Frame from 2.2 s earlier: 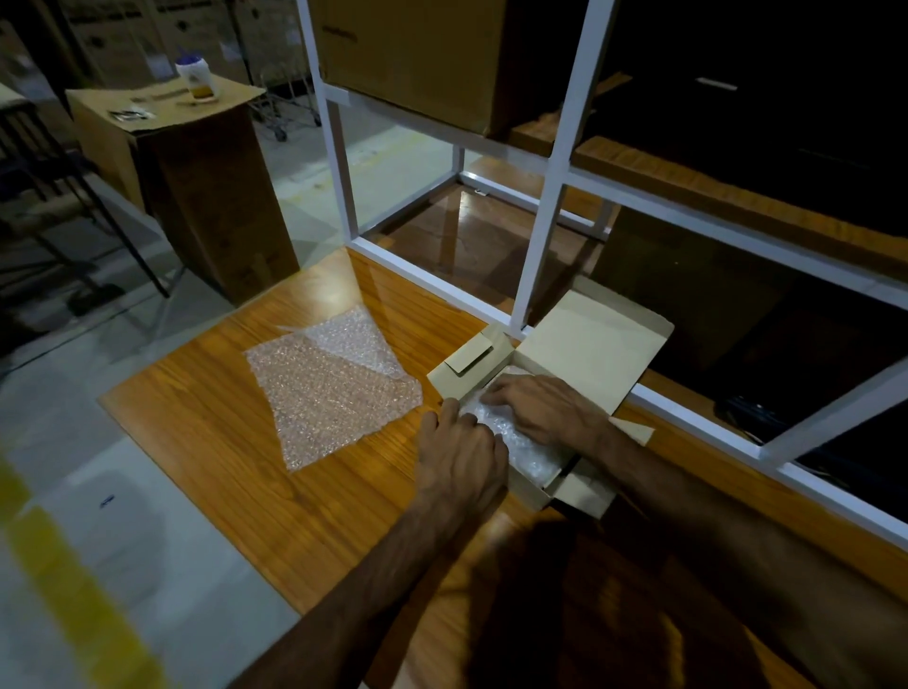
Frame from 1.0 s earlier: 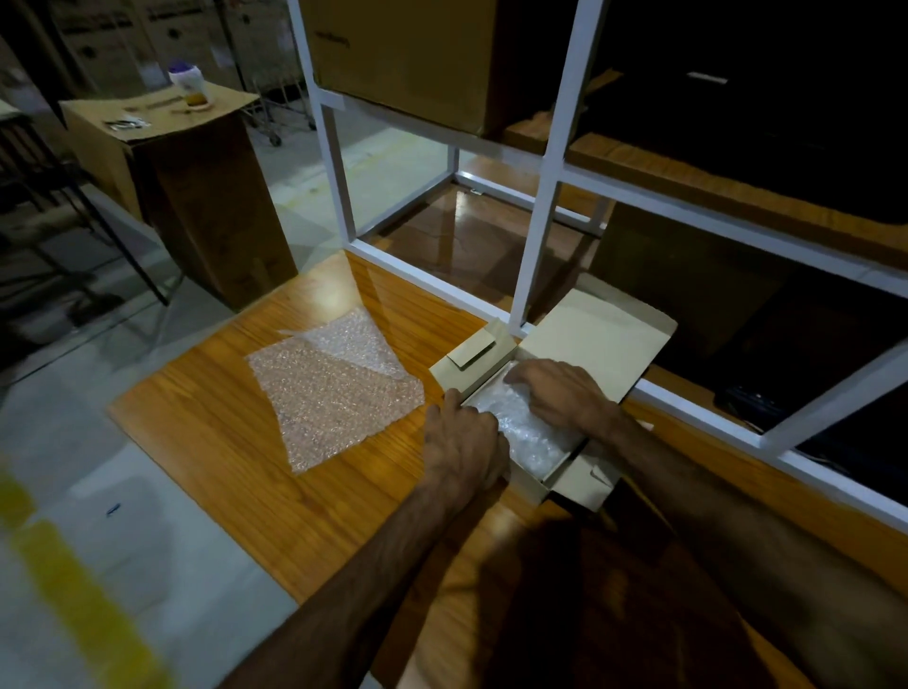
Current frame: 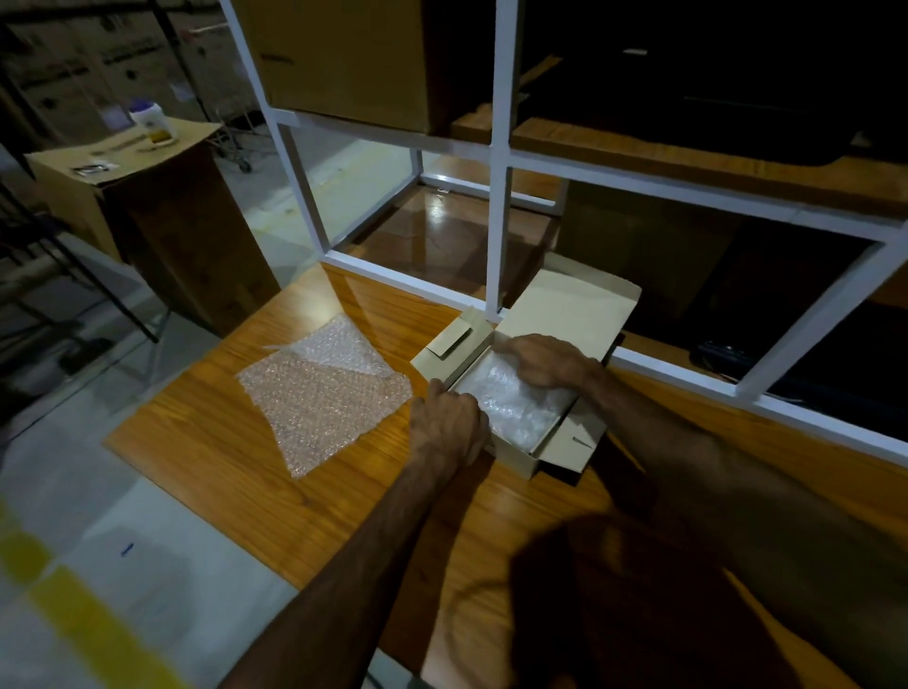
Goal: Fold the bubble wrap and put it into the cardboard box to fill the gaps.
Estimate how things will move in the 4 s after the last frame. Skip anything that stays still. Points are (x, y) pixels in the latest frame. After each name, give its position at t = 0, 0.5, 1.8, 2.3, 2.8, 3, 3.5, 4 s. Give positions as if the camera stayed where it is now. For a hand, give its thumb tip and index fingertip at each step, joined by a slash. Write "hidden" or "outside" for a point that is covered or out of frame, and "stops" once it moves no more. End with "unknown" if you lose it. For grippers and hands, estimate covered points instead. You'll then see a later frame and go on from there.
bubble wrap sheet: (324, 392) (324, 392) (302, 383) (307, 390) (303, 439) (339, 461) (366, 492) (374, 504)
left hand: (482, 413)/(461, 423) (497, 443)/(496, 427) (347, 443)/(362, 433) (293, 469)/(297, 460) (295, 521)/(296, 517) (275, 480)/(294, 477) (280, 461)/(304, 434) (299, 476)/(312, 470)
right hand: (518, 367)/(502, 347) (524, 439)/(547, 428) (514, 455)/(504, 474) (347, 486)/(341, 474) (345, 486)/(353, 447) (371, 513)/(370, 481) (407, 541)/(422, 506) (414, 536)/(428, 510)

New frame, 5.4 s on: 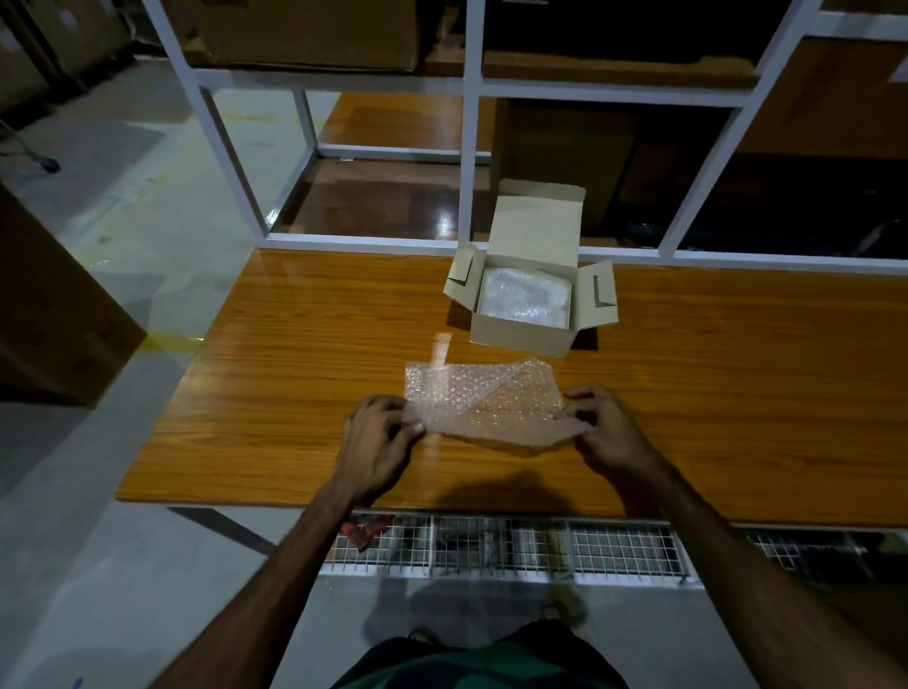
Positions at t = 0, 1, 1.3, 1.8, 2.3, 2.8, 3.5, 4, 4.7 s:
bubble wrap sheet: (487, 403) (496, 394) (501, 395) (526, 388) (550, 395) (545, 396) (537, 401) (539, 389) (529, 291)
left hand: (416, 420)/(420, 438) (434, 401)/(408, 406) (431, 413)/(425, 416) (496, 357)/(477, 345) (558, 406)/(551, 416) (559, 419)/(562, 410) (521, 401)/(497, 377) (514, 405)/(509, 394) (498, 295)/(507, 270)
right hand: (562, 425)/(556, 424) (512, 428)/(494, 398) (481, 453)/(486, 420) (510, 465)/(505, 422) unknown

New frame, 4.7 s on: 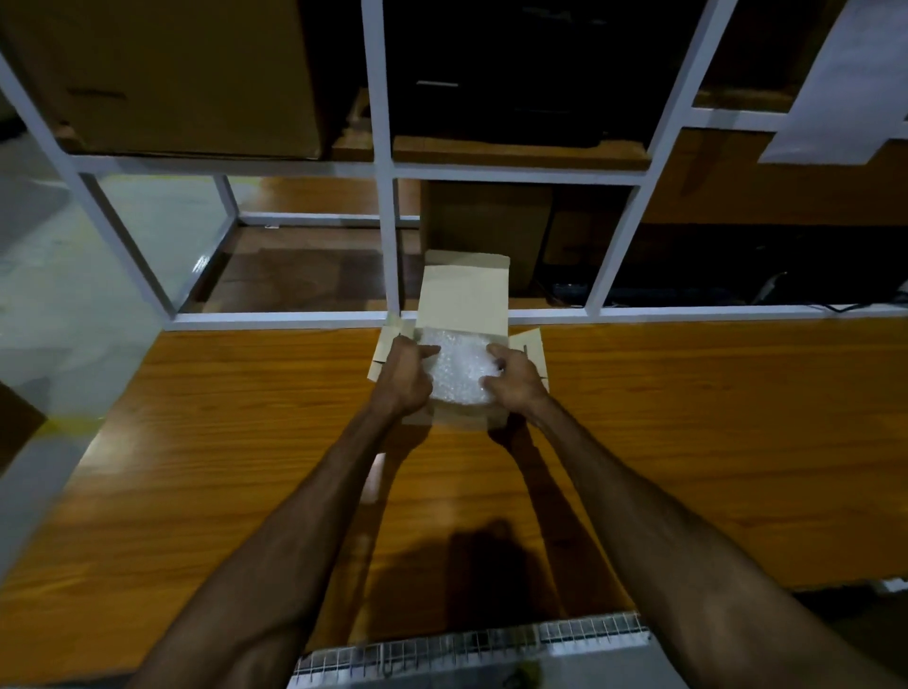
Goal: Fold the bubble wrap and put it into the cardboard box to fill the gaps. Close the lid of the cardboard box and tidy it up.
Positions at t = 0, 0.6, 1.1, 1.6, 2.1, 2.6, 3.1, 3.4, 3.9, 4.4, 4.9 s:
left hand: (427, 376)/(435, 348) (434, 391)/(439, 338) (437, 392)/(434, 338) (444, 391)/(437, 339) (473, 405)/(480, 365) (474, 399)/(478, 367) (470, 390)/(474, 368) (463, 384)/(465, 374) (381, 356)/(374, 349) (449, 361)/(443, 374) (443, 365)/(441, 372)
right hand: (485, 378)/(491, 343) (466, 408)/(466, 350) (465, 383)/(467, 351) (470, 396)/(468, 366) (493, 407)/(484, 371) (528, 371)/(525, 367) (475, 383)/(485, 360) (485, 383)/(481, 363) (486, 385)/(481, 364) (486, 384)/(481, 363) (488, 373)/(482, 368)

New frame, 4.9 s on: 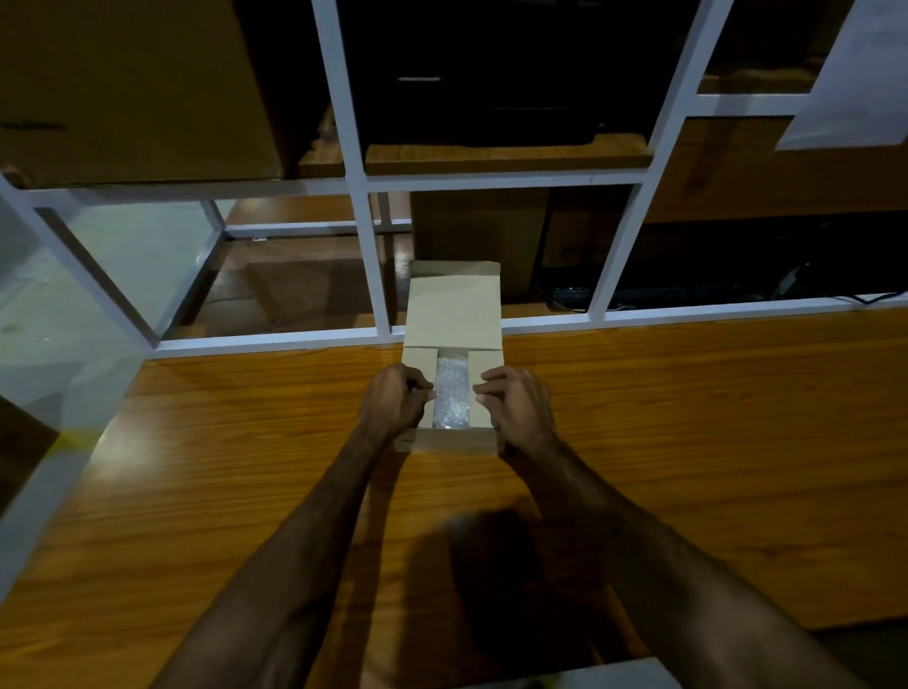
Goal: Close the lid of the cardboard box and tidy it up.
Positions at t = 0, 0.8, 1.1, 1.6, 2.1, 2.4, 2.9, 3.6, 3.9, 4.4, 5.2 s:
left hand: (433, 389)/(431, 397) (437, 390)/(407, 359) (419, 384)/(395, 361) (416, 406)/(397, 371) (412, 419)/(382, 368) (413, 423)/(404, 385) (411, 422)/(408, 395) (411, 440)/(410, 413) (419, 456)/(419, 423) (436, 457)/(432, 421) (455, 451)/(452, 425)
right hand: (483, 395)/(476, 390) (467, 383)/(497, 323) (473, 381)/(515, 322) (494, 395)/(504, 347) (489, 416)/(509, 361) (489, 418)/(495, 370) (488, 420)/(488, 391) (494, 425)/(494, 397) (498, 442)/(484, 413) (494, 445)/(484, 420) (468, 441)/(464, 425)

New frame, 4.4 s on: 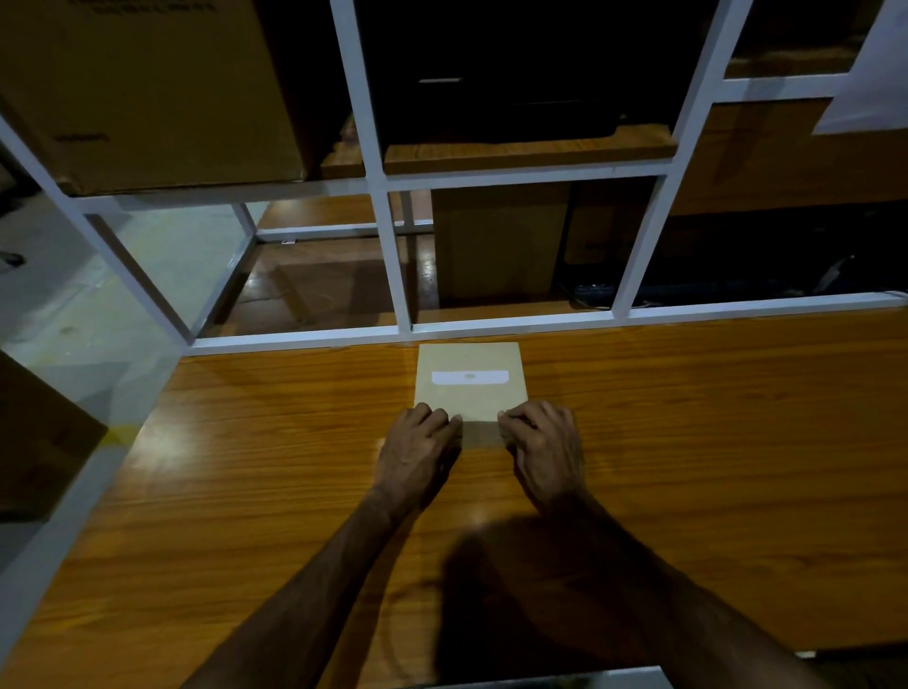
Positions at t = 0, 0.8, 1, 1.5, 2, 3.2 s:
small cardboard box: (471, 396) (472, 397) (470, 396) (472, 396) (472, 396) (429, 367)
left hand: (454, 453)/(451, 417) (473, 447)/(470, 421) (476, 442)/(470, 420) (461, 414)/(463, 417) (440, 416)/(439, 413) (324, 368)/(381, 363)
right hand: (513, 443)/(502, 416) (486, 438)/(482, 421) (488, 438)/(485, 426) (490, 420)/(492, 422) (504, 413)/(509, 415) (475, 373)/(505, 339)

